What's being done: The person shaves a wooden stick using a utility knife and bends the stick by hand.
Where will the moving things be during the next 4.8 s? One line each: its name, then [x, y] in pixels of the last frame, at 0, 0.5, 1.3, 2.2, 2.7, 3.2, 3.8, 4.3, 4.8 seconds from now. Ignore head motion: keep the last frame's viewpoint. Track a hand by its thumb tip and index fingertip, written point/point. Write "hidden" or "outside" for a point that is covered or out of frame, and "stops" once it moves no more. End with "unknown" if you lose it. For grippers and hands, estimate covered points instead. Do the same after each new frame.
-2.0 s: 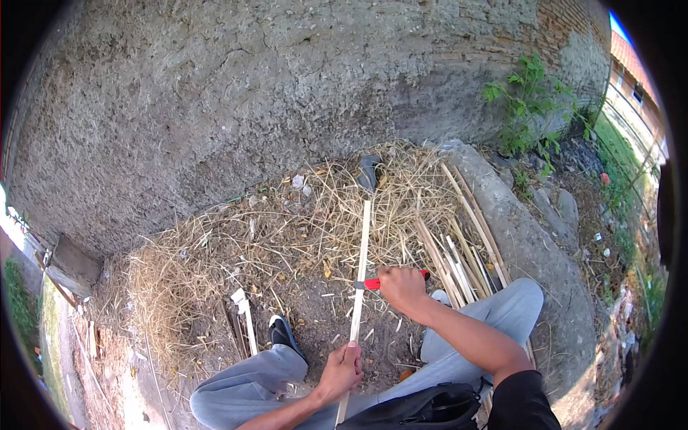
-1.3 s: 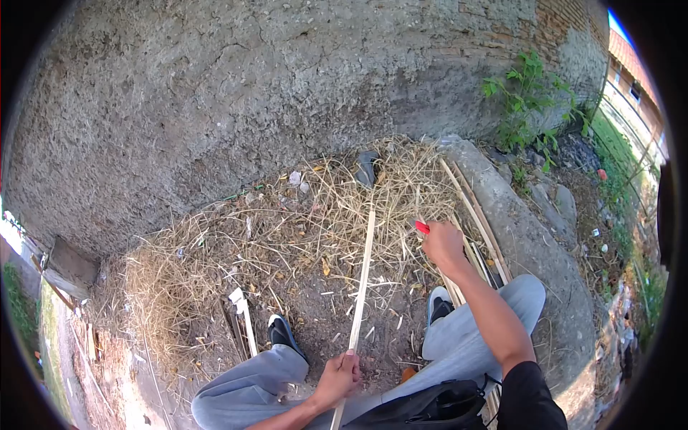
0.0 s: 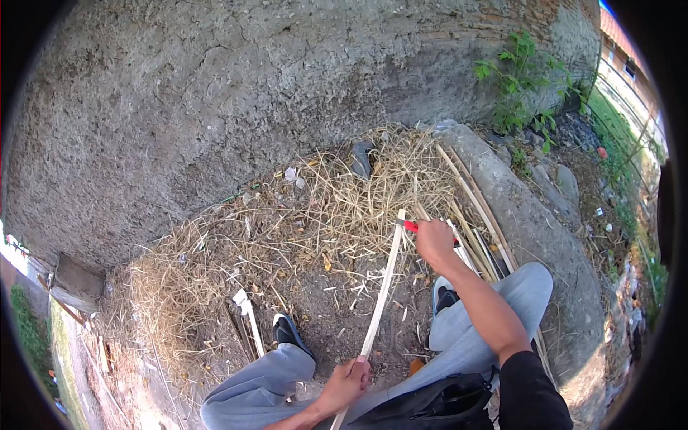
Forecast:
long thin wooden stick: [375, 320] [356, 316] [359, 318] stops
red utility knife: [421, 231] [408, 243] [399, 262] [398, 264] [397, 266] [392, 273] [400, 264] [393, 273] [393, 272]
left hand: [364, 356]/[366, 374] [349, 346]/[351, 364] [351, 345]/[353, 364] [358, 339]/[354, 333] [362, 323]/[354, 323] [357, 327]/[357, 329] [358, 332]/[369, 335] [360, 335]/[361, 335] [360, 333]/[373, 335]
right hand: [423, 232]/[423, 232] [387, 257]/[404, 259] [372, 265]/[376, 272] [369, 271]/[373, 270] [367, 273]/[373, 270] [365, 282]/[372, 277] [372, 270]/[376, 264] [367, 277]/[367, 273] [365, 281]/[367, 277]

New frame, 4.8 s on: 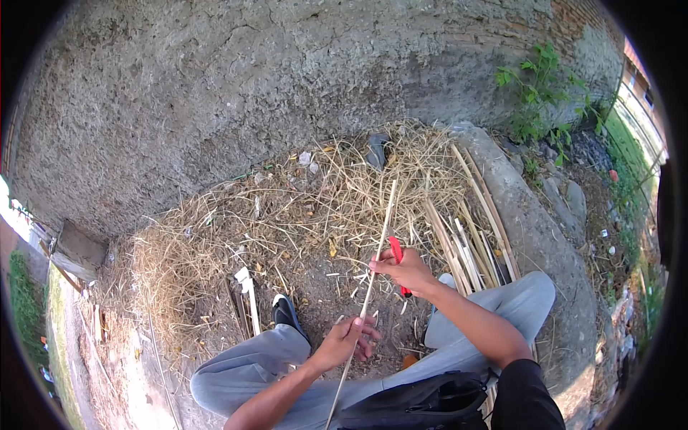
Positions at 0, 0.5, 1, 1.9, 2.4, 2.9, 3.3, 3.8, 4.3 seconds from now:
long thin wooden stick: [367, 303] [355, 301] [349, 298] [353, 303] [356, 302] [355, 303] [357, 302] [358, 303] [376, 313]
red utility knife: [400, 260] [393, 253] [371, 301] [377, 300] [378, 301] [379, 302] [378, 306] [380, 303] [412, 268]
left hand: [361, 317]/[374, 321] [355, 322]/[365, 328] [346, 314]/[357, 323] [347, 310]/[351, 327] [349, 310]/[352, 330] [350, 312]/[360, 327] [350, 311]/[354, 332] [354, 312]/[356, 335] [367, 334]/[368, 355]
right hand: [371, 265]/[373, 263] [382, 256]/[393, 246] [368, 307]/[373, 301] [370, 306]/[378, 301] [371, 307]/[380, 302] [372, 308]/[380, 302] [370, 309]/[378, 305] [374, 309]/[379, 301] [403, 270]/[409, 268]

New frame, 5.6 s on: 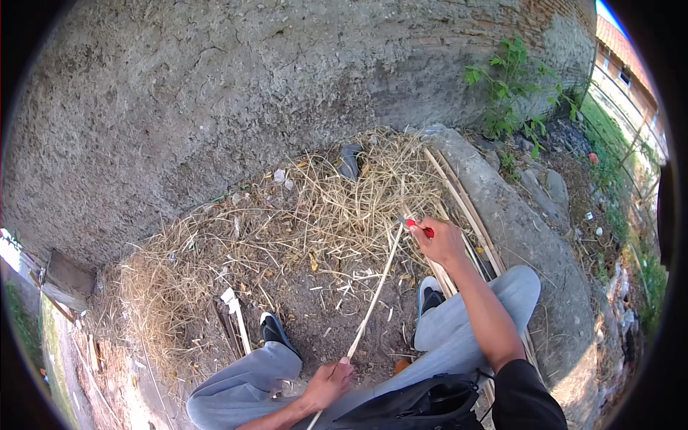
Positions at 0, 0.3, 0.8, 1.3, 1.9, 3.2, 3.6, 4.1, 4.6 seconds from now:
long thin wooden stick: [363, 324] [343, 310] [336, 315] [334, 317] [336, 315] [358, 312] [343, 315] [349, 310] [342, 304]
red utility knife: [420, 228] [434, 216] [368, 292] [357, 311] [358, 308] [449, 211] [383, 267] [379, 278] [368, 297]
left hand: [348, 358]/[346, 379] [332, 344]/[332, 365] [330, 337]/[339, 348] [327, 335]/[335, 345] [332, 338]/[336, 349] [336, 357]/[338, 363] [332, 348]/[334, 349] [337, 352]/[338, 351] [334, 348]/[336, 341]
right hand: [415, 229]/[422, 231] [432, 214]/[437, 219] [362, 291]/[370, 289] [350, 318]/[357, 313] [351, 314]/[357, 306] [443, 208]/[446, 217] [377, 269]/[385, 265] [373, 282]/[380, 278] [360, 301]/[368, 296]

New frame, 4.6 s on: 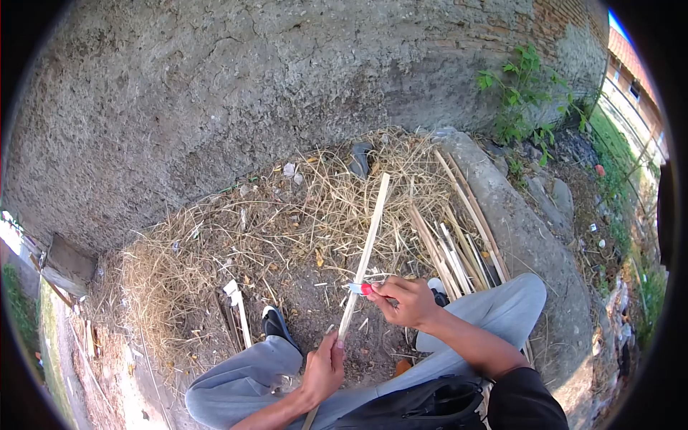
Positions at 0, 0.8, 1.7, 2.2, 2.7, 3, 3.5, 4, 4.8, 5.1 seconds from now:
long thin wooden stick: [351, 301] [370, 313] [354, 312] [355, 314] [368, 323] [348, 308] [348, 291] [350, 315] [353, 319] [360, 313]
red utility knife: [378, 295] [430, 230] [379, 291] [384, 282] [415, 243] [442, 222] [423, 253] [414, 269] [392, 281] [393, 279]
left hand: [341, 345]/[343, 338] [350, 355]/[349, 353] [348, 346]/[351, 347] [348, 353]/[349, 355] [352, 366]/[354, 371] [340, 343]/[344, 351] [334, 339]/[342, 352] [344, 341]/[348, 349] [353, 343]/[353, 350] [355, 340]/[361, 340]
right hand: [371, 298]/[378, 294] [426, 231]/[432, 236] [373, 293]/[380, 288] [379, 285]/[388, 284] [408, 244]/[413, 246] [439, 222]/[439, 230] [410, 257]/[419, 250] [394, 264]/[394, 269] [368, 283]/[370, 282] [371, 279]/[374, 286]

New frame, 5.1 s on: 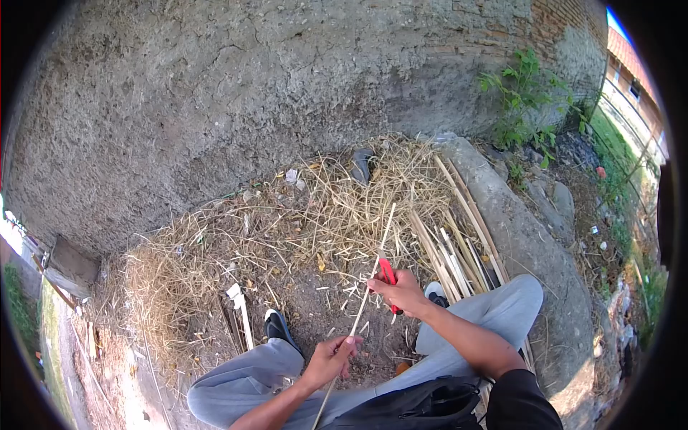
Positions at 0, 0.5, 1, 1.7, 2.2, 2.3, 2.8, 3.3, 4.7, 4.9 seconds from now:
long thin wooden stick: [359, 314] [346, 317] [342, 317] [341, 319] [339, 320] [340, 320] [348, 319] [348, 316] [353, 310] [347, 311]
red utility knife: [391, 282] [373, 291] [360, 314] [363, 311] [366, 307] [367, 307] [395, 273] [371, 304] [435, 230] [407, 254]
left hand: [354, 340]/[361, 341] [347, 326]/[353, 330] [343, 324]/[346, 333] [342, 324]/[347, 336] [342, 323]/[347, 336] [341, 324]/[347, 336] [347, 328]/[352, 343] [347, 331]/[351, 344] [348, 340]/[350, 357] [342, 335]/[346, 350]
right hand: [370, 281]/[373, 288] [369, 292]/[371, 279] [353, 321]/[359, 317] [353, 318]/[363, 315] [352, 316]/[361, 312] [352, 314]/[361, 310] [384, 273]/[395, 276] [362, 310]/[372, 307] [427, 230]/[433, 239] [404, 250]/[407, 258]

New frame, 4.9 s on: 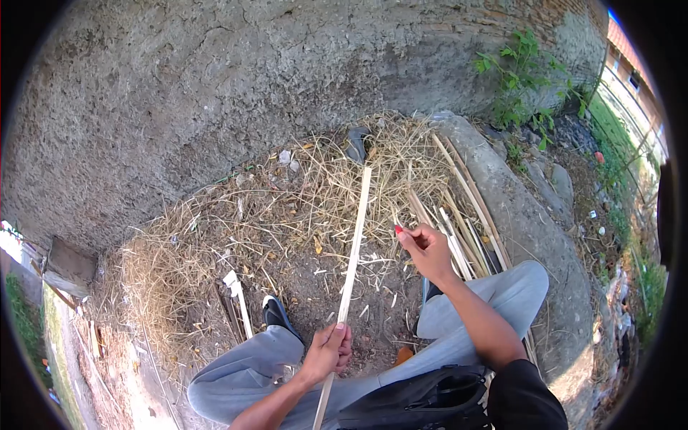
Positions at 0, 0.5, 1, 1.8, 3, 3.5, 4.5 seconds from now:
long thin wooden stick: [346, 298] [333, 260] [430, 242] [434, 285] stops
red utility knife: [409, 236] [361, 332] [460, 222] [478, 218] [475, 222] stops
left hand: [342, 323]/[346, 340] [330, 273]/[348, 286] [63, 297]/[76, 325] [225, 362]/[223, 356] [272, 352]/[268, 339] [276, 356]/[271, 338] [294, 355]/[282, 340]
right hand: [405, 232]/[409, 241] [331, 344]/[330, 336] [447, 201]/[430, 193] [474, 194]/[464, 194] [469, 197]/[459, 198] [467, 198]/[457, 200] [465, 200]/[455, 202]

